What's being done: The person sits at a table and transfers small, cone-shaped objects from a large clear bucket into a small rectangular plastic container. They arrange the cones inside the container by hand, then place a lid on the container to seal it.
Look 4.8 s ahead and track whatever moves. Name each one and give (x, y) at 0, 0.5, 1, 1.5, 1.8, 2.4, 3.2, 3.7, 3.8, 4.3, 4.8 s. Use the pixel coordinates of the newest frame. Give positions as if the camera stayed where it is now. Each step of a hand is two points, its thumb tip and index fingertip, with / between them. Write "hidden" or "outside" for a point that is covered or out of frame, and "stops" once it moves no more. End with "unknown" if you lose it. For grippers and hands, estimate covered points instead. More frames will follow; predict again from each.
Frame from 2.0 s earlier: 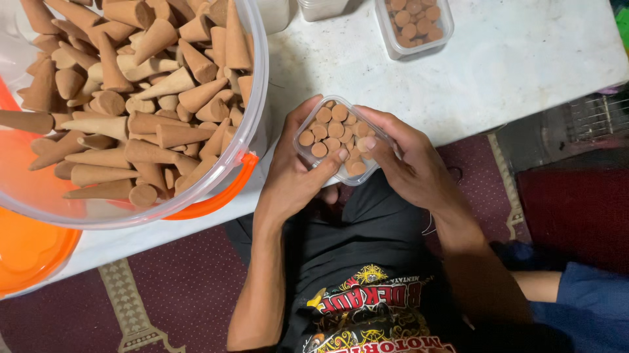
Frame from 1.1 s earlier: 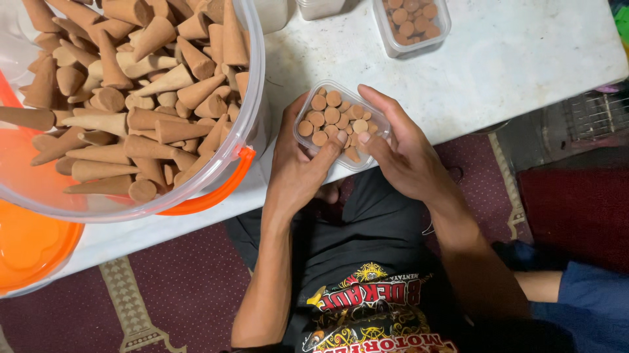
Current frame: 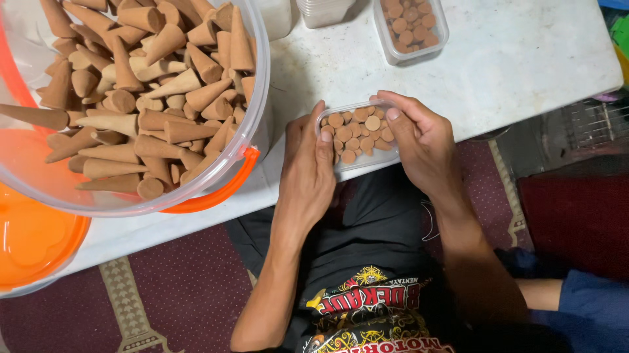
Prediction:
small clear rectangular container of cones: (359, 134) (346, 139) (346, 139) (346, 139) (346, 139) (358, 133) (345, 143) (344, 139) (344, 138) (346, 165) (344, 167)
brown incense cone: (187, 132) (187, 132) (178, 121) (165, 105) (363, 106) (386, 134) (374, 147) hidden hidden hidden hidden
left hand: (322, 132)/(320, 100) (319, 229)/(323, 189) (57, 96)/(60, 38) (26, 82)/(25, 35) (274, 251)/(324, 199) (351, 139)/(319, 98) (344, 150)/(311, 129) (340, 145)/(306, 127) (345, 146)/(306, 125) (353, 156)/(327, 125) (349, 163)/(325, 130)
right hand: (390, 111)/(376, 91) (387, 62)/(377, 47) (179, 105)/(186, 115) (163, 131)/(140, 102) (364, 113)/(364, 75) (388, 144)/(391, 131) (379, 160)/(373, 149) (368, 141)/(380, 110) (373, 137)/(379, 113) (371, 130)/(355, 109) (361, 145)/(346, 115)

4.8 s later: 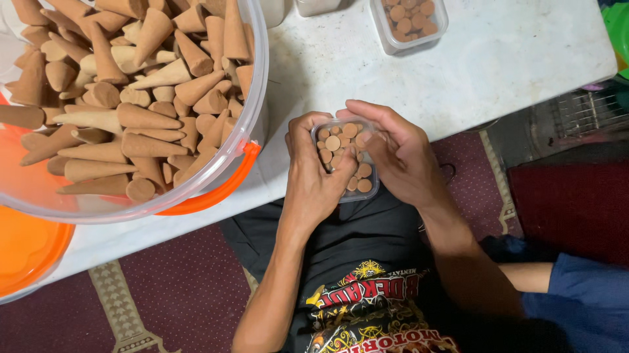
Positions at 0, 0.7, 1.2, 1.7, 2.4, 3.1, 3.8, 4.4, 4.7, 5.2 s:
small clear rectangular container of cones: (345, 159) (345, 157) (341, 128) (343, 115) (357, 135) (363, 234) (358, 128) (341, 94) (345, 97) (348, 103)
left hand: (350, 154)/(325, 120) (347, 132)/(329, 118) (331, 86)/(337, 80) (329, 80)/(336, 70) (337, 120)/(333, 83) (329, 231)/(341, 200) (330, 113)/(340, 88) (317, 80)/(322, 57) (314, 80)/(322, 61) (331, 92)/(328, 71)
right hand: (363, 136)/(348, 104) (366, 127)/(351, 93) (353, 98)/(344, 74) (358, 92)/(344, 77) (371, 107)/(356, 87) (393, 217)/(373, 188) (371, 93)/(357, 83) (350, 67)/(344, 58) (365, 74)/(354, 60) (349, 85)/(350, 69)

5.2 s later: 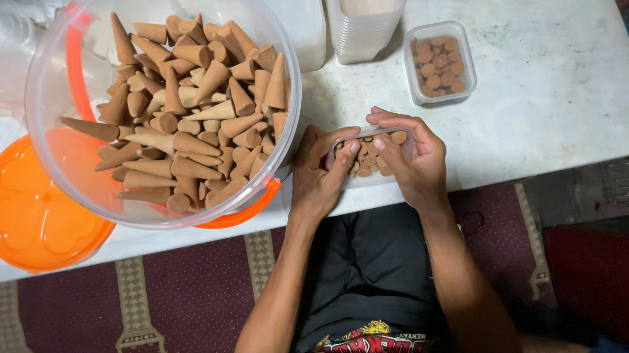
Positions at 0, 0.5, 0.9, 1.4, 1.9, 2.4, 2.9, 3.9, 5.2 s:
small clear rectangular container of cones: (371, 157) (374, 156) (375, 156) (377, 160) (384, 160) (391, 157) (395, 160) (379, 147) (372, 151)
left hand: (357, 146)/(357, 126) (353, 144)/(355, 123) (368, 156)/(358, 125) (349, 141)/(358, 126) (356, 140)/(369, 127) (366, 137)/(370, 113) (383, 150)/(388, 131) (357, 151)/(357, 112) (373, 182)/(342, 118)
right hand: (374, 140)/(377, 126) (404, 126)/(380, 114) (385, 138)/(381, 110) (397, 136)/(390, 109) (398, 139)/(394, 115) (411, 132)/(406, 113) (409, 139)/(407, 117) (405, 137)/(404, 103) (400, 138)/(400, 110)

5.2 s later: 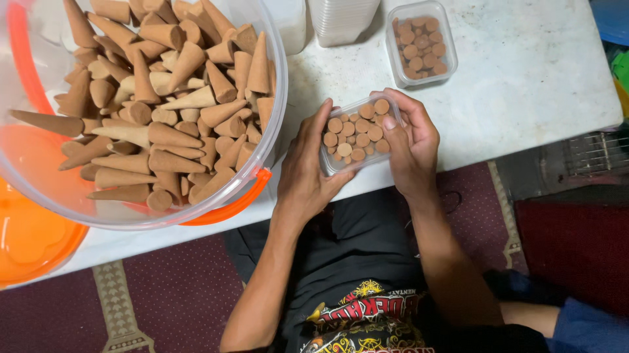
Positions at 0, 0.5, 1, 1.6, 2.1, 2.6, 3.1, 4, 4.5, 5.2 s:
small clear rectangular container of cones: (359, 134) (391, 136) (396, 146) (379, 149) (367, 147) (363, 148) (366, 152) (369, 156) (363, 140) (357, 159)
left hand: (361, 166)/(328, 101) (382, 131)/(375, 94) (402, 147)/(384, 110) (387, 158)/(370, 114) (369, 151)/(353, 115) (360, 146)/(349, 120) (345, 149)/(350, 122) (345, 145)/(357, 124) (330, 130)/(342, 114) (348, 129)/(355, 118)
right hand: (386, 119)/(385, 91) (424, 115)/(424, 86) (418, 124)/(420, 96) (396, 131)/(399, 101) (394, 131)/(387, 101) (374, 146)/(381, 101) (375, 143)/(382, 103) (391, 134)/(382, 118) (386, 129)/(386, 103) (390, 128)/(357, 134)

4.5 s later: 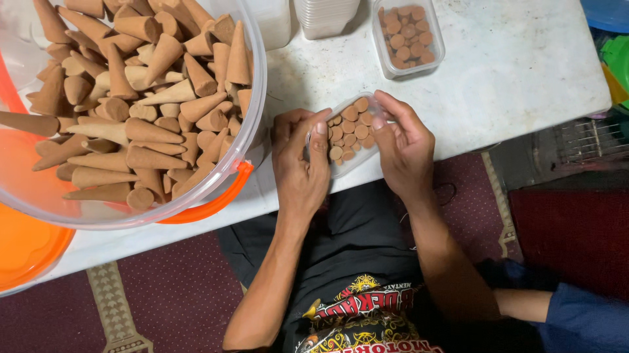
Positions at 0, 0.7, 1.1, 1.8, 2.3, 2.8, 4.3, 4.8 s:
small clear rectangular container of cones: (351, 133) (346, 152) (344, 144) (344, 137) (353, 145) (355, 142) (362, 150) (359, 155)
left hand: (316, 124)/(329, 108) (336, 122)/(342, 111) (318, 121)/(326, 107) (324, 138)/(316, 117) (336, 130)/(322, 133) (327, 120)/(318, 132) (354, 133)/(353, 124) (344, 142)/(337, 114)
right hand: (374, 121)/(374, 95) (377, 120)/(345, 127) (394, 122)/(364, 113) (367, 127)/(363, 107) (369, 113)/(356, 101) (380, 116)/(382, 90) (374, 139)/(374, 128) (387, 136)/(377, 129)

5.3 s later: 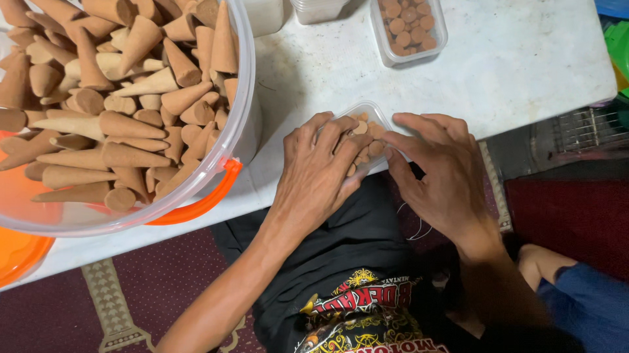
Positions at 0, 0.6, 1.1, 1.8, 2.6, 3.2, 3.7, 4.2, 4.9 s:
small clear rectangular container of cones: (356, 140) (351, 141) (354, 140) (343, 143) (339, 144) (342, 140) (343, 141) (344, 138) (338, 138)
left hand: (363, 170)/(365, 138) (363, 160)/(359, 137) (360, 158)/(346, 119) (347, 170)/(309, 118) (338, 165)/(310, 114) (348, 171)/(311, 118) (347, 171)/(312, 128) (342, 164)/(311, 140) (332, 162)/(301, 117)
right hand: (391, 149)/(377, 130) (373, 163)/(370, 151) (358, 149)/(355, 125) (350, 146)/(349, 120) (329, 161)/(324, 148) (347, 157)/(351, 137) (346, 154)/(348, 142) (337, 156)/(342, 141) (315, 162)/(313, 146)

